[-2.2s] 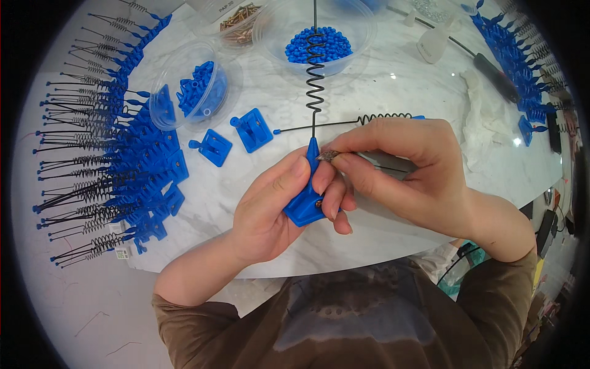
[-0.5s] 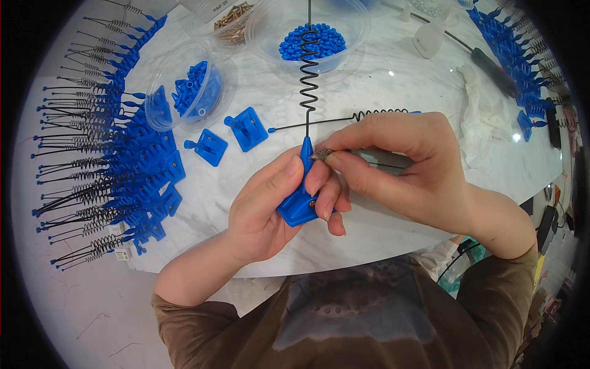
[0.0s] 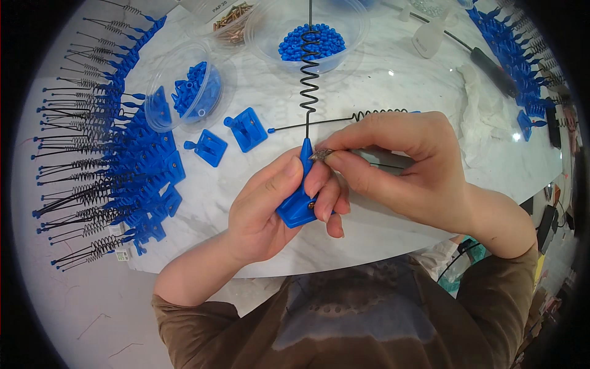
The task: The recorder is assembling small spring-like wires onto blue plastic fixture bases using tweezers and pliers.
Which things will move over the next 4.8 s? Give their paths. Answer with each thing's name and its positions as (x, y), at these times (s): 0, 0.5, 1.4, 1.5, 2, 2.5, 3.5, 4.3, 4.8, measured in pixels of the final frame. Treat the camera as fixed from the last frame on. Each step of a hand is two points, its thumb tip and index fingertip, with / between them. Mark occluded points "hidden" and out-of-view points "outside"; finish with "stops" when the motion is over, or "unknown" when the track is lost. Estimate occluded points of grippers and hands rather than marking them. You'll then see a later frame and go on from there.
left hand: (285, 150)/(314, 187) (286, 150)/(315, 187) (291, 157)/(316, 195) (287, 154)/(310, 193) (284, 152)/(307, 192) (284, 152)/(307, 194) (285, 151)/(303, 195) (286, 152)/(305, 196) (289, 161)/(299, 205)
right hand: (347, 164)/(330, 159) (348, 166)/(330, 164) (350, 175)/(339, 163) (349, 174)/(337, 161) (348, 167)/(337, 157) (346, 171)/(335, 156) (344, 175)/(335, 160) (348, 171)/(336, 159) (356, 153)/(350, 143)

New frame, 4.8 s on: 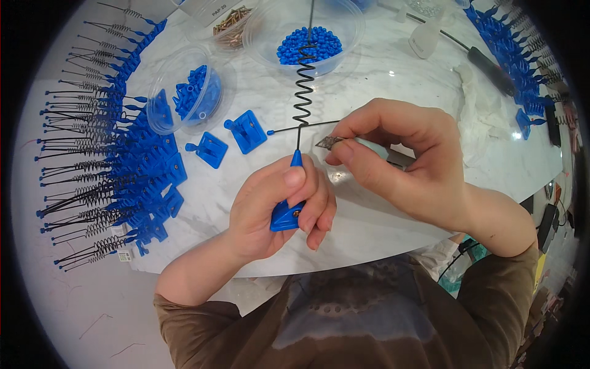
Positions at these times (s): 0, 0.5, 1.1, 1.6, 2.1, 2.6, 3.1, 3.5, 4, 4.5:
spring antenna on blue square base: (297, 159) (299, 161) (303, 157) (303, 159) (303, 161) (302, 160) (291, 165) (295, 166) (311, 163) (322, 160)
mint green utility knife: (375, 151) (365, 170) (364, 167) (363, 168) (363, 170) (363, 168) (379, 147) (378, 149) (376, 156) (376, 153)
left hand: (287, 162)/(297, 204) (280, 173)/(294, 203) (285, 158)/(301, 195) (283, 165)/(303, 193) (282, 165)/(301, 196) (282, 163)/(296, 198) (286, 175)/(293, 214) (274, 177)/(286, 205) (284, 172)/(310, 201) (305, 168)/(355, 164)
right hand: (352, 154)/(346, 143) (341, 173)/(332, 161) (341, 169)/(330, 158) (339, 174)/(330, 159) (341, 174)/(329, 161) (341, 173)/(329, 159) (353, 150)/(343, 135) (355, 147)/(331, 134) (334, 182)/(326, 159) (342, 173)/(332, 169)

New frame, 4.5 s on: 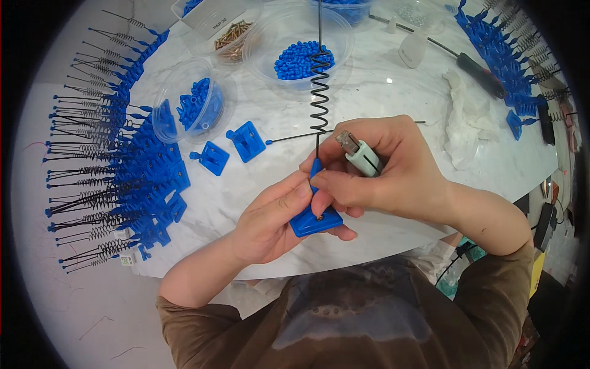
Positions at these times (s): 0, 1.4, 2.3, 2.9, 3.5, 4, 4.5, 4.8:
spring antenna on blue square base: (316, 167) (304, 166) (305, 167) (312, 168) stops
mint green utility knife: (364, 160) (354, 151) (356, 150) stops
left hand: (299, 175)/(347, 170) (288, 177)/(338, 173) (293, 178)/(331, 153) (297, 171)/(335, 161) (302, 175)/(324, 196) (296, 175)/(325, 196) (299, 177)/(329, 197) (298, 178)/(334, 193)
right hand: (333, 178)/(325, 175) (328, 175)/(313, 177) (328, 174)/(313, 175) (325, 168)/(320, 175) (327, 167)/(322, 175) (330, 168)/(319, 166) (328, 174)/(320, 171) (326, 175)/(320, 171)

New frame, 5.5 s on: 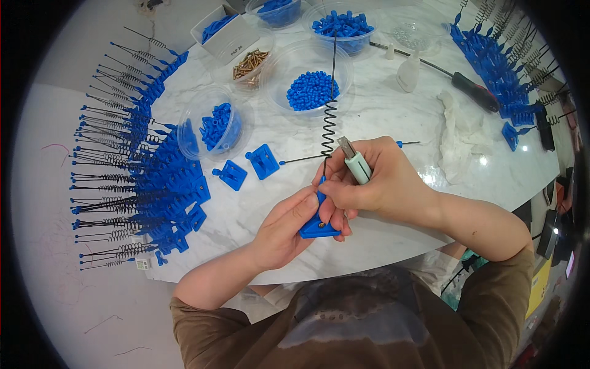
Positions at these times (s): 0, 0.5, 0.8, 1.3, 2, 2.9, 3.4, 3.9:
spring antenna on blue square base: (322, 186) (322, 185) (323, 184) (307, 184) stops
mint green utility knife: (359, 167) (358, 169) (360, 168) (369, 163) (358, 188) stops
left hand: (307, 197)/(341, 202) (305, 195)/(335, 210) (307, 194)/(337, 208) (296, 198)/(312, 216) (304, 197)/(331, 196) (305, 196)/(331, 211) (307, 198)/(333, 192) (306, 198)/(334, 182)
right hand: (330, 190)/(325, 187) (330, 190)/(323, 186) (332, 191)/(324, 186) (353, 161)/(332, 162) (347, 198)/(333, 181) stops

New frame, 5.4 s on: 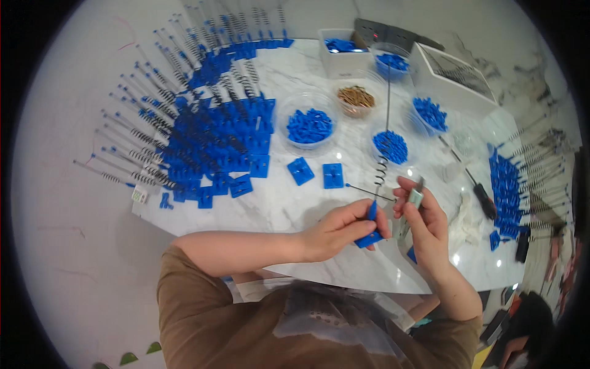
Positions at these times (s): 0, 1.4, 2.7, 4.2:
spring antenna on blue square base: (372, 209) (250, 253) (331, 278) (168, 196)
mint green utility knife: (413, 203) (404, 185) (446, 182) (438, 181)
left hand: (372, 222)/(379, 227) (267, 259)/(267, 252) (321, 277)/(333, 261) (186, 202)/(174, 196)
right hand: (408, 205)/(404, 182) (395, 207)/(389, 171) (429, 195)/(415, 185) (456, 175)/(420, 179)

